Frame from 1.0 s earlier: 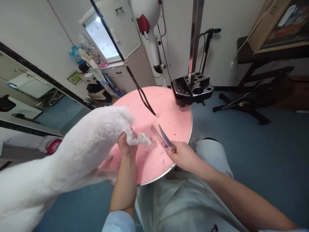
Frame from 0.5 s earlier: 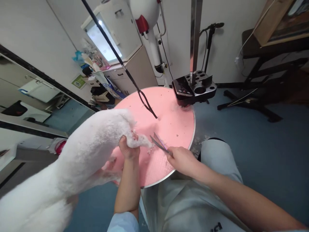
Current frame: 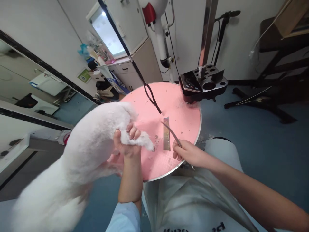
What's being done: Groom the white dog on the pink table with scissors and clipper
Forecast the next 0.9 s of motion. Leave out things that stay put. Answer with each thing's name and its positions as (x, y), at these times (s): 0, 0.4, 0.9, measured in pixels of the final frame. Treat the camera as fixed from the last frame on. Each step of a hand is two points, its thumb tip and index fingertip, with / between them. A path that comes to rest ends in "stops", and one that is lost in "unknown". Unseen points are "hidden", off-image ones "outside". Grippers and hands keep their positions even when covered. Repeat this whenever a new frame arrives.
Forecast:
steel grooming scissors: (179, 144) (174, 141) (160, 144)
left hand: (116, 130)/(124, 131) (110, 126)/(118, 125) (102, 137)/(113, 137)
right hand: (173, 148)/(177, 154) (172, 154)/(170, 148) (164, 143)/(158, 144)

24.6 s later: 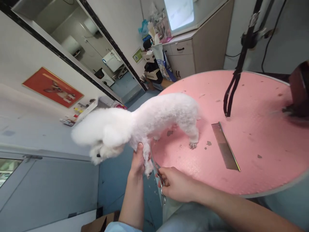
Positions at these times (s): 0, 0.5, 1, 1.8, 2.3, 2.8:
steel grooming scissors: (160, 181) (159, 173) (153, 175) (157, 176) (158, 174) (158, 171)
right hand: (163, 194)/(159, 186) (164, 188)/(161, 183) (160, 196)/(152, 186) (164, 192)/(159, 186) (165, 187)/(161, 184) (166, 183)/(159, 180)

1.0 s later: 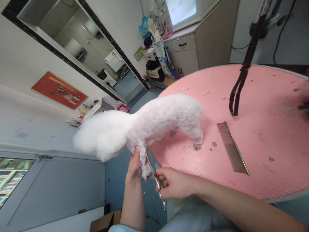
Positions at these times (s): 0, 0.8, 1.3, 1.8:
steel grooming scissors: (156, 177) (160, 178) (161, 177) (161, 173)
right hand: (164, 200)/(156, 189) (168, 195)/(162, 189) (169, 190)/(164, 187) (169, 186)/(163, 182)

